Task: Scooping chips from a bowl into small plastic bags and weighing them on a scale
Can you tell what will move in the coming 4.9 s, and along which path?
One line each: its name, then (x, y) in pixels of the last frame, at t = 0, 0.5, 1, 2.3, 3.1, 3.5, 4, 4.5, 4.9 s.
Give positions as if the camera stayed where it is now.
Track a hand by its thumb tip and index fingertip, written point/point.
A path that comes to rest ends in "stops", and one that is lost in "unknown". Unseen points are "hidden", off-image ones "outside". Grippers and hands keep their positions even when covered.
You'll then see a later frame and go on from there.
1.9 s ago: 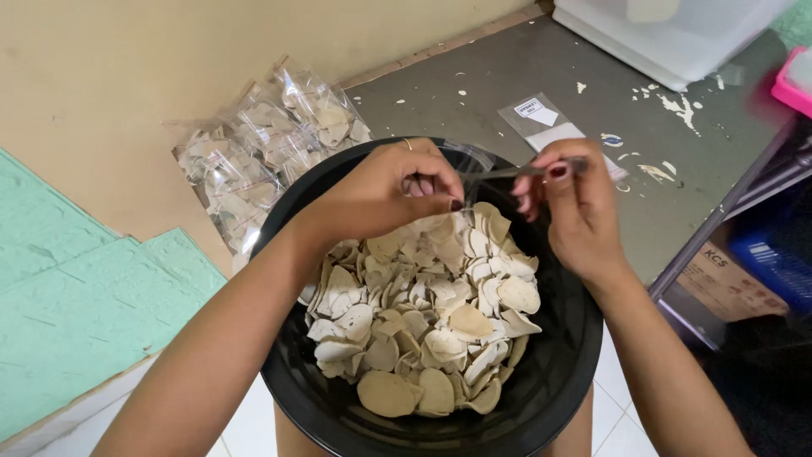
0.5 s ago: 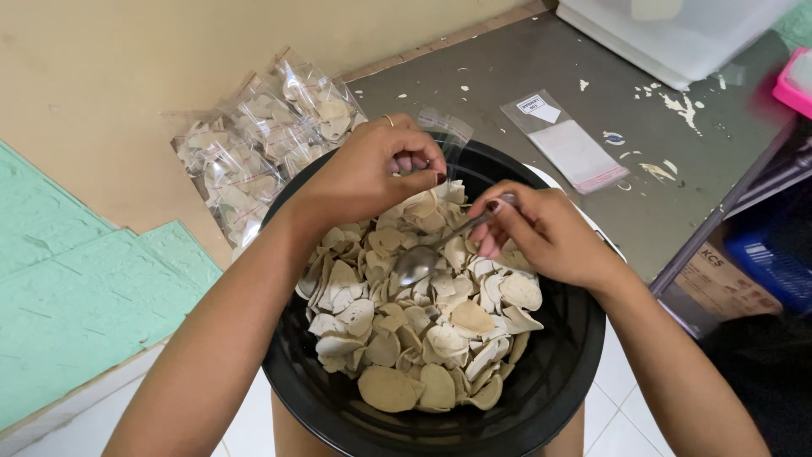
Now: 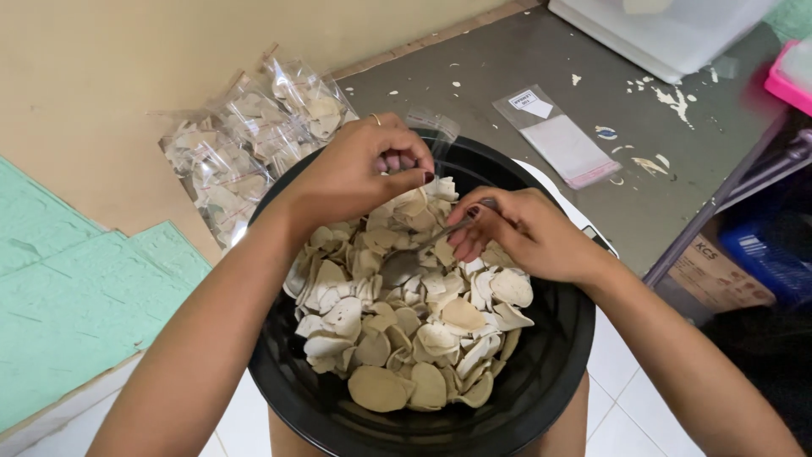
metal spoon: (434, 239) (437, 256) (456, 230) (516, 144) (509, 203) (474, 228) (470, 234) (472, 263) (479, 259)
right hand: (472, 211)/(452, 224) (474, 213)/(450, 235) (503, 175)/(483, 193) (623, 132)/(587, 138) (610, 132)/(551, 158) (505, 171)/(485, 202) (509, 164)/(490, 196) (483, 193)/(475, 229) (503, 172)/(492, 209)

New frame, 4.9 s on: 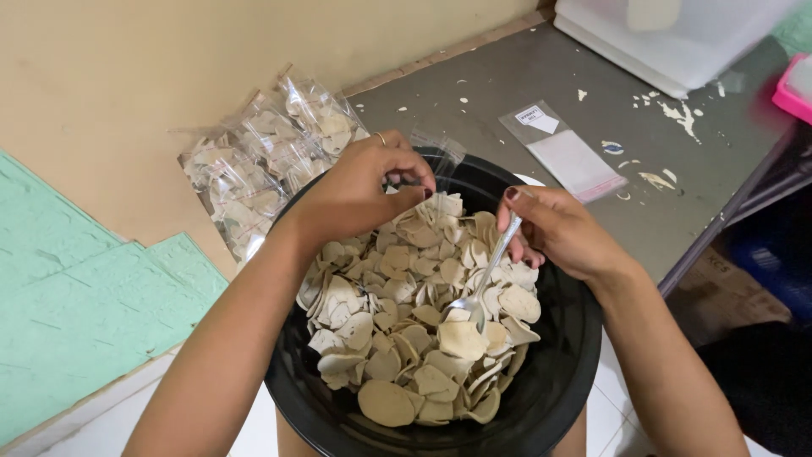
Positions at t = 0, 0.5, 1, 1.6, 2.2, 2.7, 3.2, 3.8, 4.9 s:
metal spoon: (487, 275) (502, 248) (498, 243) (493, 242) (523, 202) (505, 174) (497, 176) (497, 207) (530, 171)
small clear plastic bag of chips: (426, 196) (424, 188) (426, 189) (425, 195) (424, 194) (425, 198) (424, 193) (427, 224) (417, 166)
left hand: (426, 194)/(428, 189) (424, 188)/(426, 183) (420, 189)/(421, 179) (418, 195)/(420, 183) (419, 194)/(420, 183) (422, 201)/(426, 195) (423, 196)/(426, 192) (404, 262)/(420, 198) (423, 210)/(435, 158)
right hand: (511, 191)/(500, 226) (551, 169)/(524, 202) (553, 168)/(526, 198) (555, 165)/(528, 194) (609, 146)/(568, 169) (596, 162)/(568, 164) (577, 170)/(546, 168) (550, 177)/(520, 189) (642, 155)/(595, 156)

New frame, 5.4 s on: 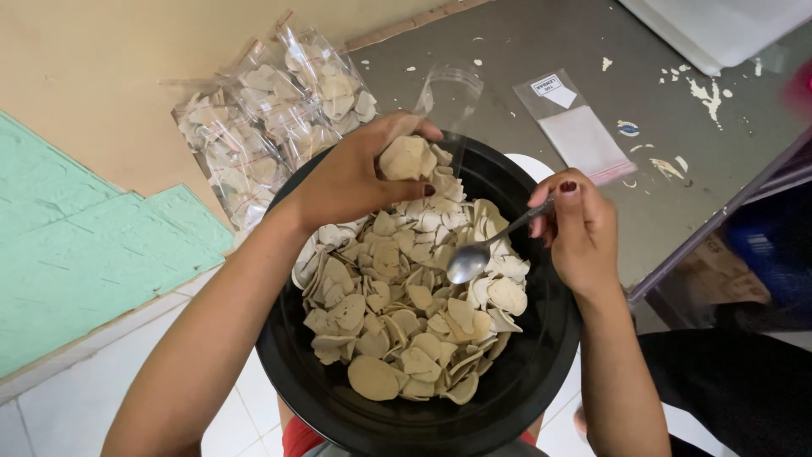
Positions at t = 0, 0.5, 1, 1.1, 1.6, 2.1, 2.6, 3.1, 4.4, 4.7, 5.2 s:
metal spoon: (502, 234) (492, 270) (480, 290) (479, 292) (487, 262) (482, 288) (493, 279) (540, 211) (519, 194) (532, 184) (540, 181)
small clear plastic bag of chips: (422, 152) (423, 155) (427, 174) (427, 174) (427, 176) (425, 178) (425, 181) (423, 212) (435, 214) (436, 207) (435, 203)
left hand: (428, 198)/(435, 141) (436, 209)/(434, 145) (431, 222)/(441, 156) (431, 222)/(443, 158) (428, 219)/(441, 157) (426, 221)/(441, 161) (423, 228)/(439, 166) (404, 264)/(426, 198) (436, 259)/(453, 191) (435, 255)/(449, 191) (427, 244)/(442, 191)
right hand: (567, 180)/(530, 201) (528, 197)/(505, 232) (500, 227)/(497, 260) (494, 234)/(495, 268) (528, 194)/(504, 228) (482, 243)/(501, 280) (519, 196)/(508, 244) (640, 153)/(593, 187) (621, 168)/(561, 178) (653, 167)/(588, 173) (661, 171)/(608, 177)

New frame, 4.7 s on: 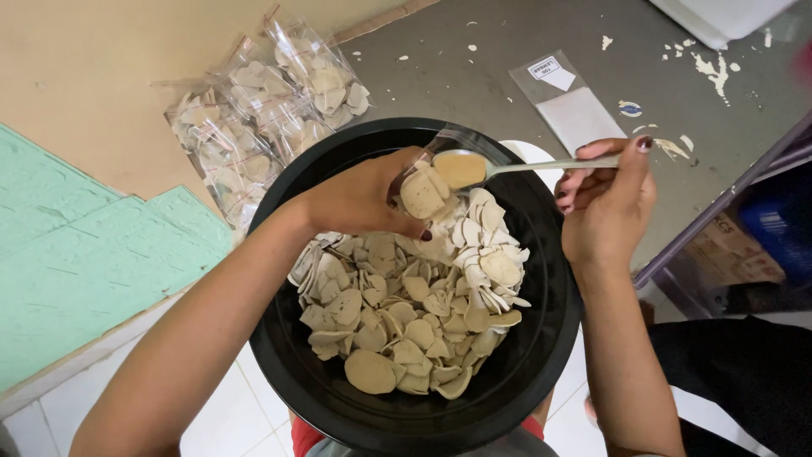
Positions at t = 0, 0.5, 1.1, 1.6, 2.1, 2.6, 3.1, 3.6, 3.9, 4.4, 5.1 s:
metal spoon: (527, 166) (534, 162) (535, 189) (540, 191) (537, 190) (549, 204) (558, 222) (632, 268) (624, 269) (634, 262) (632, 254)
small clear plastic bag of chips: (429, 193) (428, 189) (423, 171) (393, 108) (394, 118) (401, 123) (412, 141) (412, 143) (413, 148) (413, 151) (416, 172)
left hand: (429, 242)/(441, 176) (421, 231)/(435, 177) (417, 217)/(425, 157) (414, 164)/(404, 95) (422, 182)/(411, 100) (416, 189)/(422, 112) (425, 201)/(431, 110) (423, 196)/(435, 122) (423, 199)/(436, 127) (423, 198)/(434, 131) (423, 228)/(440, 147)
right hand: (650, 143)/(584, 152) (659, 146)/(603, 154) (658, 143)/(601, 168) (659, 146)/(607, 175) (665, 143)/(608, 169) (665, 74)/(620, 140) (490, 149)/(483, 123) (580, 247)/(603, 237) (595, 239)/(593, 237) (569, 206)/(594, 203) (461, 177)/(455, 179)

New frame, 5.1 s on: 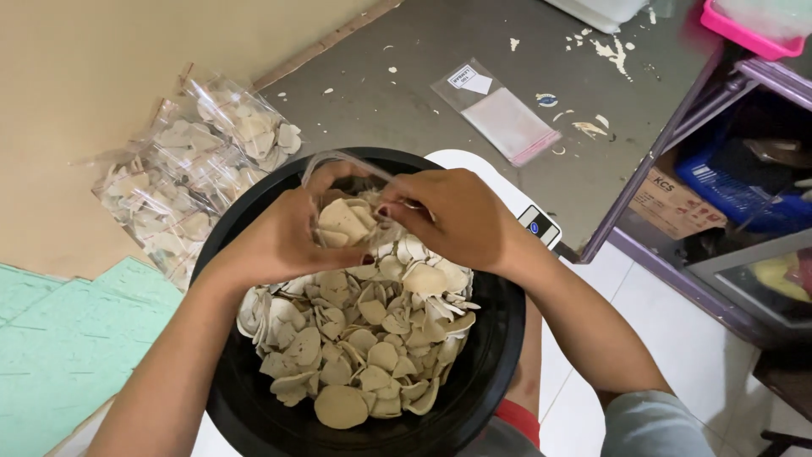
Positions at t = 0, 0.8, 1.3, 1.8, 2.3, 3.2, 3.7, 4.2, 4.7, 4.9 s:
metal spoon: (576, 242) (573, 233) hidden hidden hidden (553, 251) stops
small clear plastic bag of chips: (350, 212) (513, 173) (479, 183) (470, 175) stops
left hand: (368, 264)/(370, 182) (362, 250)/(367, 182) (356, 240)/(366, 191) (353, 238)/(364, 192) (352, 238)/(362, 192) (351, 237)/(360, 196) stops
right hand: (392, 209)/(388, 211) (543, 160)/(536, 168) (497, 177)/(497, 187) (478, 187)/(484, 177) (479, 189)/(487, 168) (482, 193)/(490, 181) (482, 195)/(492, 183) (482, 193)/(487, 185) (486, 192)/(485, 190) (495, 188)/(487, 188)

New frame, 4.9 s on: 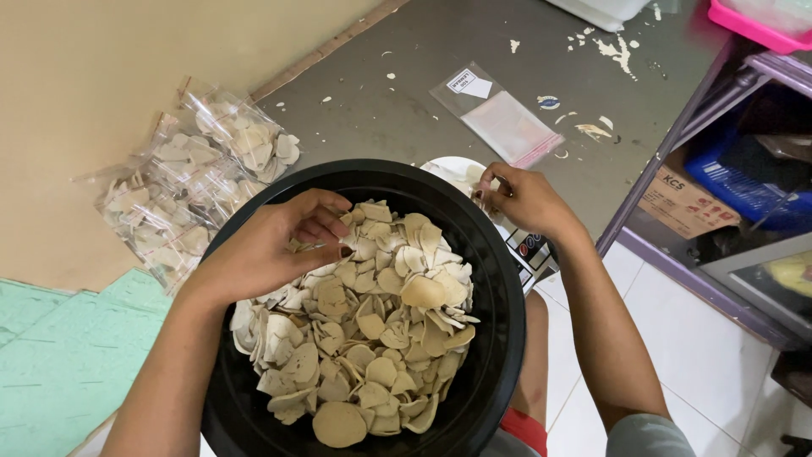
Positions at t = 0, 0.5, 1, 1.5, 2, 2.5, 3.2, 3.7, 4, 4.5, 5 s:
metal spoon: (552, 251) (553, 251) (549, 247) (543, 157) (495, 246) (439, 254) (430, 269) (402, 272) (403, 274) (398, 274) (389, 277)
small clear plastic bag of chips: (462, 179) (462, 180) (466, 164) (454, 109) (318, 204) (323, 210) (318, 203) (320, 208) (323, 208) (325, 212) (329, 213)
left hand: (339, 251)/(350, 211) (343, 257)/(350, 212) (341, 258)/(347, 210) (343, 240)/(330, 169) (365, 269)/(352, 178) (327, 243)/(339, 187) (327, 243)/(327, 179) (330, 245)/(327, 186) (327, 246)/(327, 190) (321, 247)/(333, 192) (329, 244)/(333, 188)
right hand: (491, 192)/(483, 191) (493, 194)/(487, 188) (499, 178)/(495, 175) (473, 157)/(484, 154) (352, 250)/(358, 236) (486, 158)/(453, 198) (468, 188)/(443, 221) (422, 223)/(415, 242) (424, 226)/(416, 223) (426, 223)/(416, 212) (423, 232)/(403, 232)

